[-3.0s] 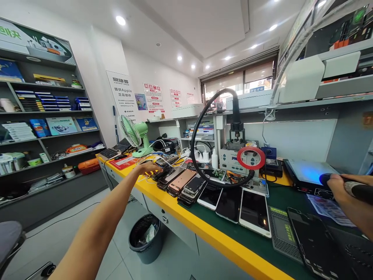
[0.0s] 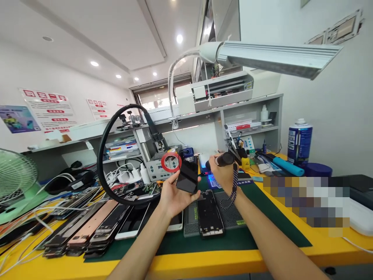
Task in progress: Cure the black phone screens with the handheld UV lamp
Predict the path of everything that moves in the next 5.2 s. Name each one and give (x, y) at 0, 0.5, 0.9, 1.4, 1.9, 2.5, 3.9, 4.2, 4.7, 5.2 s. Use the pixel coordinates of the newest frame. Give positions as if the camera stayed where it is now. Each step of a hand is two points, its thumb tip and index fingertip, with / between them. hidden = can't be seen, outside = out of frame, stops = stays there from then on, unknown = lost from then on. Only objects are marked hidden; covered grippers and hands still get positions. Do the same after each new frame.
black handheld UV flashlight: (224, 159) (229, 160) (208, 186) (179, 210) (183, 205) (188, 200) (184, 222) (189, 225) (185, 224) (188, 222)
black phone screen: (188, 176) (189, 172) (189, 174) (181, 171) stops
left hand: (182, 172)/(192, 171) (183, 168)/(193, 169) (183, 169)/(192, 170) (173, 166)/(187, 166) (171, 166)/(188, 167) (174, 167)/(190, 166) (171, 166)/(188, 166) stops
right hand: (211, 154)/(215, 155) (220, 153)/(220, 158) (195, 175)/(196, 178) (177, 203)/(172, 200) (180, 213)/(177, 209) (183, 204)/(182, 200) (182, 230)/(180, 232) (178, 248)/(181, 232) (178, 237)/(178, 233) (184, 228)/(182, 229)

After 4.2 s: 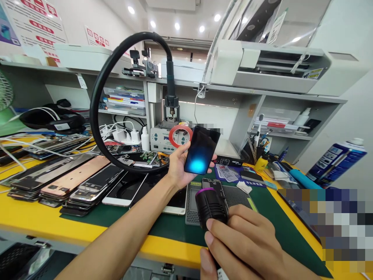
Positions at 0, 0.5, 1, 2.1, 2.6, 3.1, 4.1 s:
black handheld UV flashlight: (215, 229) (215, 230) (218, 228) (217, 222) hidden hidden (223, 219)
right hand: (196, 255)/(203, 236) (203, 245)/(203, 240) (212, 234)/(209, 235) (214, 224)/(210, 230) unknown

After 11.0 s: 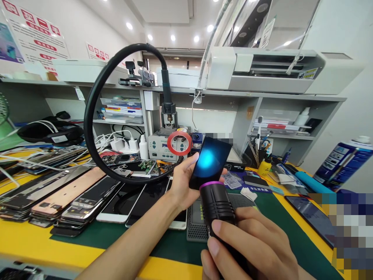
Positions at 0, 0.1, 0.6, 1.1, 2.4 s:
black handheld UV flashlight: (220, 226) (221, 226) (222, 226) (237, 228) (248, 168)
black phone screen: (209, 164) (209, 164) (211, 163) (209, 162) (220, 220)
left hand: (197, 153)/(220, 162) (198, 153)/(221, 163) (199, 154)/(222, 163) (201, 152)/(217, 160) (240, 204)/(215, 187)
right hand: (212, 246)/(212, 247) (211, 246)/(210, 248) (213, 237)/(207, 241) (221, 226)/(222, 223) (244, 157)/(248, 153)

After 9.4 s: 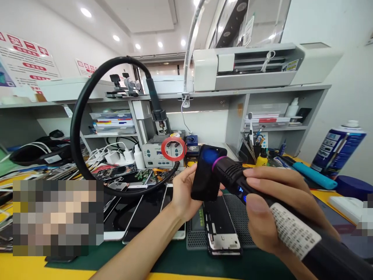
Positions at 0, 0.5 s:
black handheld UV flashlight: (277, 218) (267, 232)
black phone screen: (208, 173) (202, 165)
left hand: (198, 164)/(216, 170) (189, 159)/(206, 160)
right hand: (246, 193)/(253, 183) (241, 210)/(246, 200)

